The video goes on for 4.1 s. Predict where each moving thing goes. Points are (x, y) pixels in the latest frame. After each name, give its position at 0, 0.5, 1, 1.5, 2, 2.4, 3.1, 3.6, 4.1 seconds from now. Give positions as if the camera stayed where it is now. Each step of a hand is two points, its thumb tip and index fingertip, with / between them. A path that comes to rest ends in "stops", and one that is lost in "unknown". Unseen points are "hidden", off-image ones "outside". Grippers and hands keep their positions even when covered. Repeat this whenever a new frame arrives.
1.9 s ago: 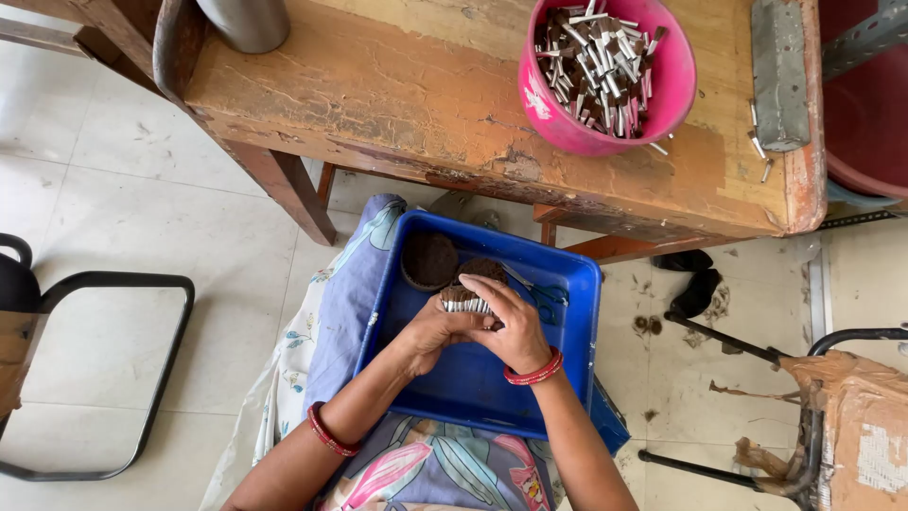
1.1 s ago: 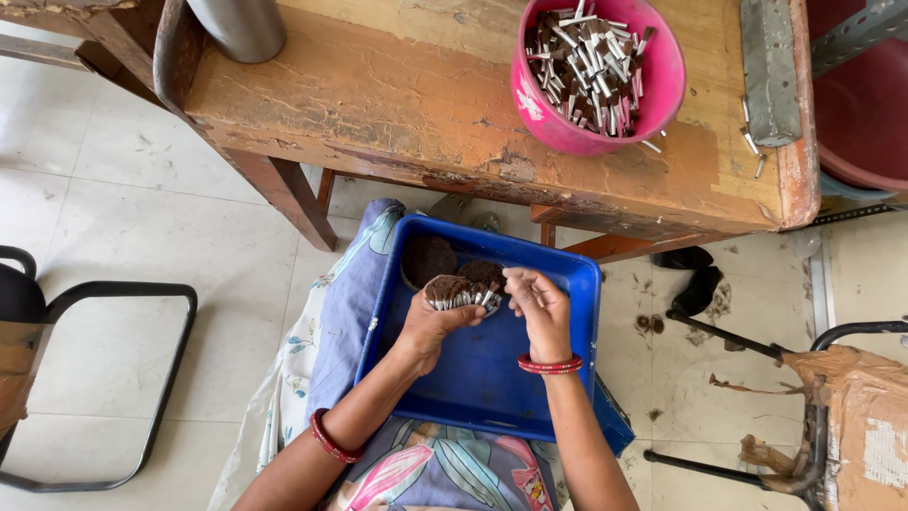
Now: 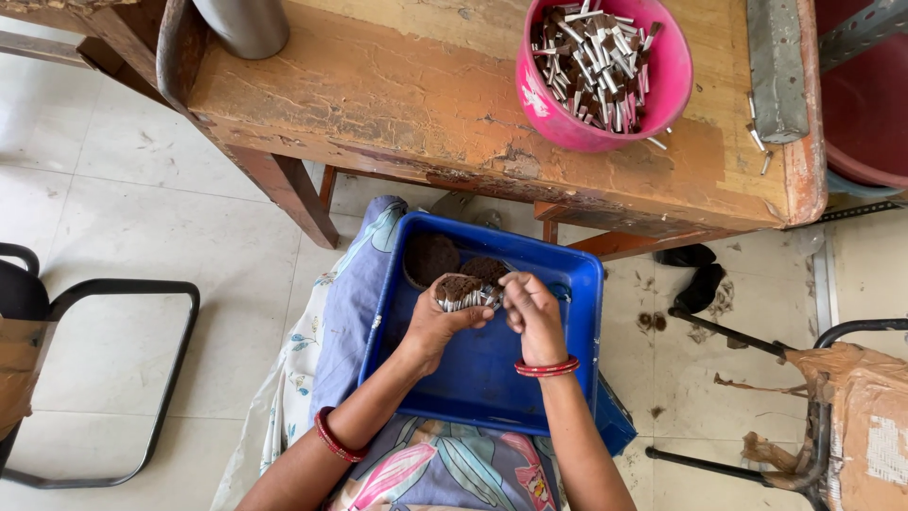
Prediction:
small handful of silver brush tips: hidden hidden (527, 301) (501, 306) (526, 317) (520, 313) (511, 307) (523, 302) (517, 306)
right hand: (514, 283)/(504, 285) (485, 298)/(487, 297) (542, 275)/(525, 278) (504, 288)/(499, 298) (519, 285)/(514, 282) (505, 291)/(497, 298) (483, 303)/(483, 297) (500, 294)/(498, 290) (484, 301)/(488, 301)

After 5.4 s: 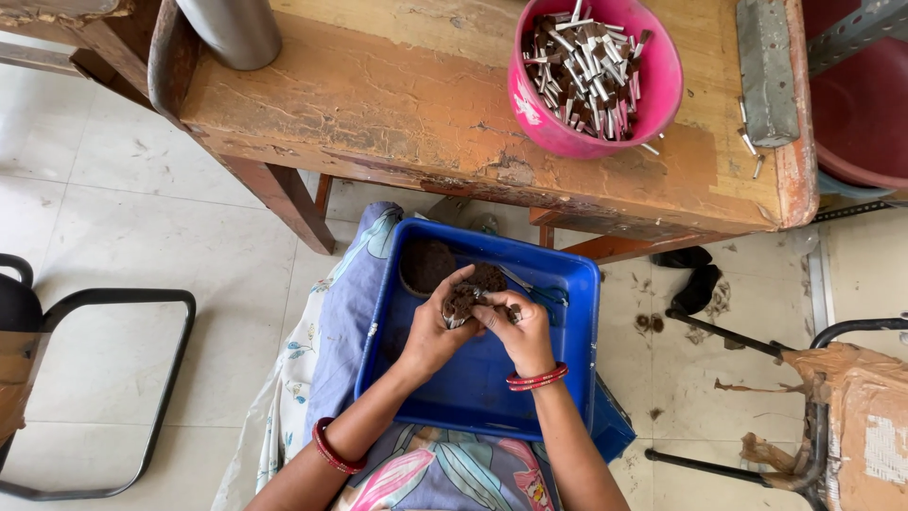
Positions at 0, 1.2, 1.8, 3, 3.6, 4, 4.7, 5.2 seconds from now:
small handful of silver brush tips: (511, 312) (510, 312) (527, 307) (523, 305) (528, 315) (529, 312) hidden hidden
left hand: (482, 323)/(472, 270) (473, 317)/(471, 268) (484, 315)/(490, 301) (481, 316)/(481, 302) (484, 320)/(484, 307) (482, 321)/(482, 309) (476, 302)/(482, 288) (481, 317)/(475, 268)
right hand: (478, 310)/(478, 303) (478, 308)/(479, 296) (501, 297)/(499, 296) (491, 300)/(492, 296) (518, 288)/(515, 292) (537, 276)/(525, 284) outside (478, 313)/(486, 303)

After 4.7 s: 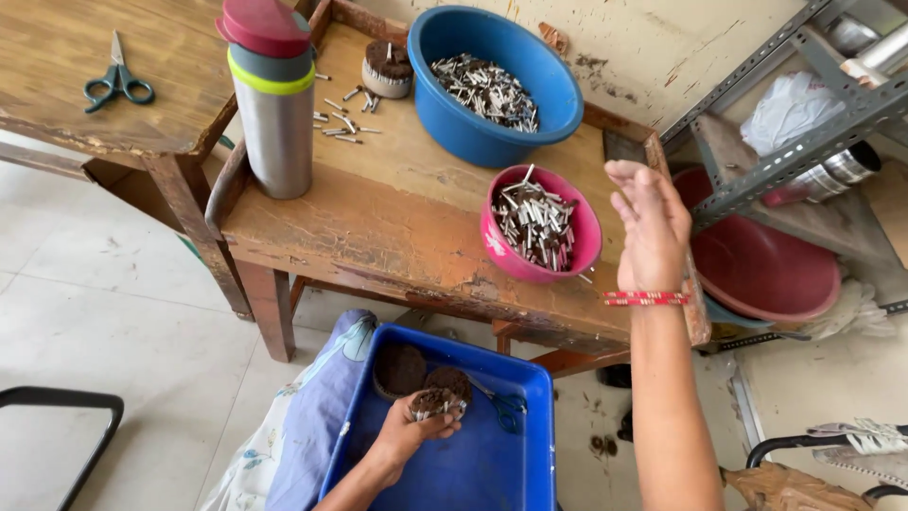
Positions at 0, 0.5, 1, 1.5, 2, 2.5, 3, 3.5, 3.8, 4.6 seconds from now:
small handful of silver brush tips: hidden hidden (493, 413) (483, 418) (472, 416) (480, 418) (488, 420) hidden hidden (473, 426)
left hand: (448, 416)/(454, 403) (453, 430)/(448, 383) (456, 430)/(457, 420) (457, 432)/(457, 422) (455, 432)/(449, 392) (453, 431)/(453, 408) (454, 430)/(451, 393) (455, 430)/(456, 421) (458, 428)/(457, 423) (456, 437)/(453, 391)
right hand: (648, 177)/(627, 171) (451, 425)/(458, 416) (506, 390)/(492, 401) (461, 413)/(457, 406) (485, 403)/(478, 406) (467, 408)/(466, 408) (498, 392)/(479, 396) (471, 405)/(468, 410) (478, 407)/(469, 407) (451, 428)/(451, 417)

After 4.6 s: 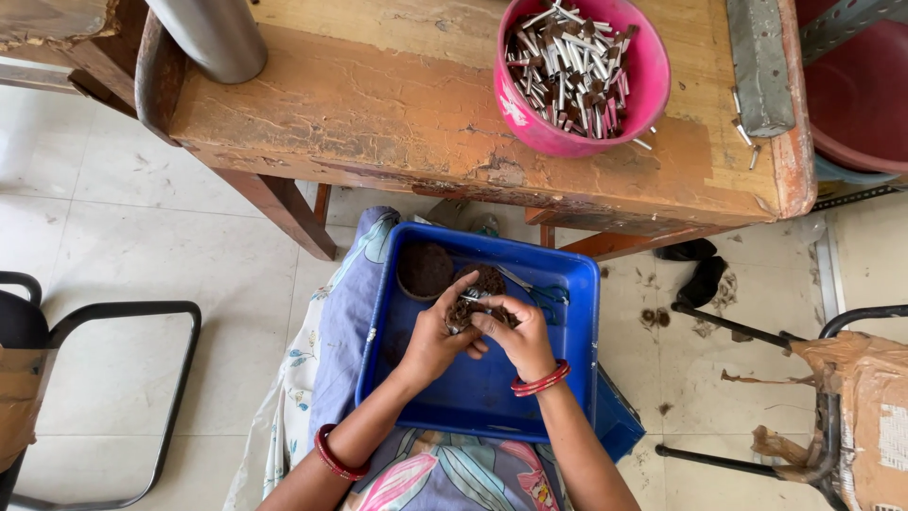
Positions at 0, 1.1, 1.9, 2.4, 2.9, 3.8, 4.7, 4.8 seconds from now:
small handful of silver brush tips: (501, 315) (523, 314) (524, 310) (525, 318) (527, 306) (518, 311) (514, 324) (513, 310)
left hand: (481, 327)/(477, 280) (477, 316)/(480, 295) (481, 320)/(484, 312) (486, 323)/(485, 288) (478, 317)/(480, 309) (478, 317)/(481, 309) (483, 320)/(488, 319) (483, 321)/(487, 318)
right hand: (476, 318)/(477, 307) (527, 282)/(519, 290) (503, 299)/(493, 295) (527, 283)/(517, 296) (502, 293)/(498, 294) (487, 305)/(489, 306) (501, 297)/(494, 297) (485, 306)/(485, 305)

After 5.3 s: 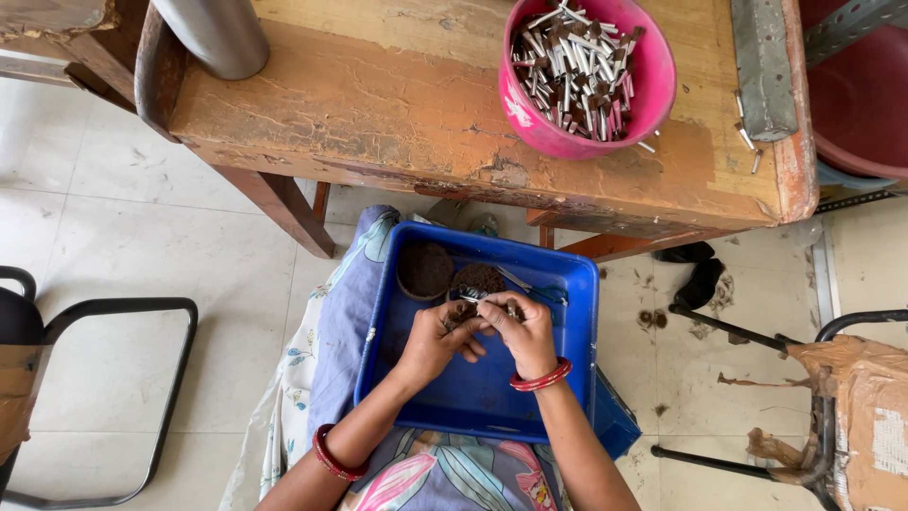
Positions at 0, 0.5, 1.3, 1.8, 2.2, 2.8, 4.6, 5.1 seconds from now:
bundle of brown-bristled brush tips with silver ferrules: (460, 314) (470, 312) (462, 310) (476, 307) (467, 295) (452, 285) (487, 290) (499, 296)
small handful of silver brush tips: (512, 311) (510, 314) (523, 309) (521, 334) (542, 314) hidden hidden hidden
left hand: (481, 321)/(486, 317) (488, 331)/(481, 274) (479, 320)/(482, 293) (483, 320)/(486, 284) (471, 291)/(473, 289) (463, 286)/(472, 271) (499, 300)/(507, 295) (507, 304)/(515, 298)
right hand: (485, 308)/(483, 304) (481, 315)/(479, 312) (494, 301)/(491, 302) (512, 294)/(500, 297) (548, 266)/(538, 276) outside unknown

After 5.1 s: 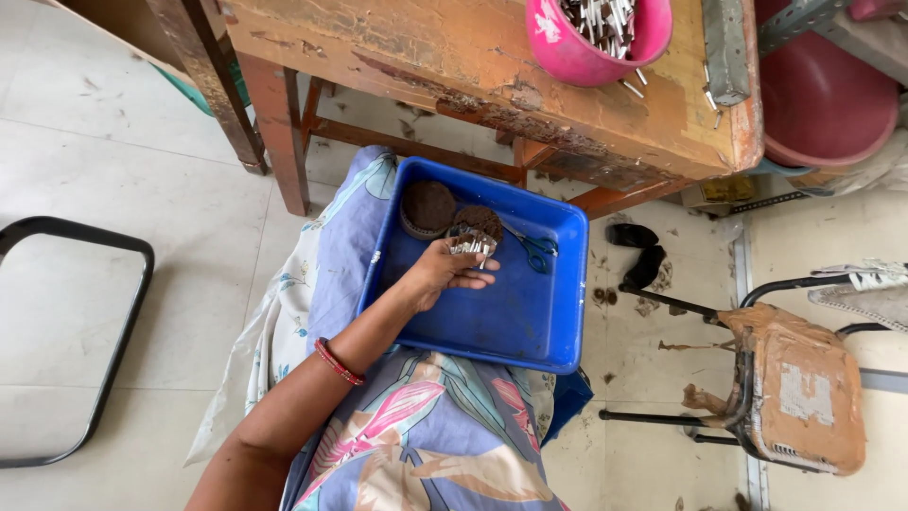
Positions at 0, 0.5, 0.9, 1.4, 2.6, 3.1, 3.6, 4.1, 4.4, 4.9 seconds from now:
bundle of brown-bristled brush tips with silver ferrules: (472, 246) (466, 248) (465, 247) (460, 253) (469, 262) (469, 261) (473, 264) (470, 259) stops
small handful of silver brush tips: hidden hidden hidden hidden (517, 264) (499, 271) (510, 268) (513, 265) (492, 265) (507, 265)
left hand: (480, 251)/(487, 249) (478, 255)/(485, 251) (475, 255)/(485, 249) (469, 262)/(476, 255) (477, 273)/(478, 239) (481, 280)/(476, 230) (482, 278)/(480, 232) (481, 283)/(476, 225) (479, 286)/(471, 223) (481, 273)/(483, 230)

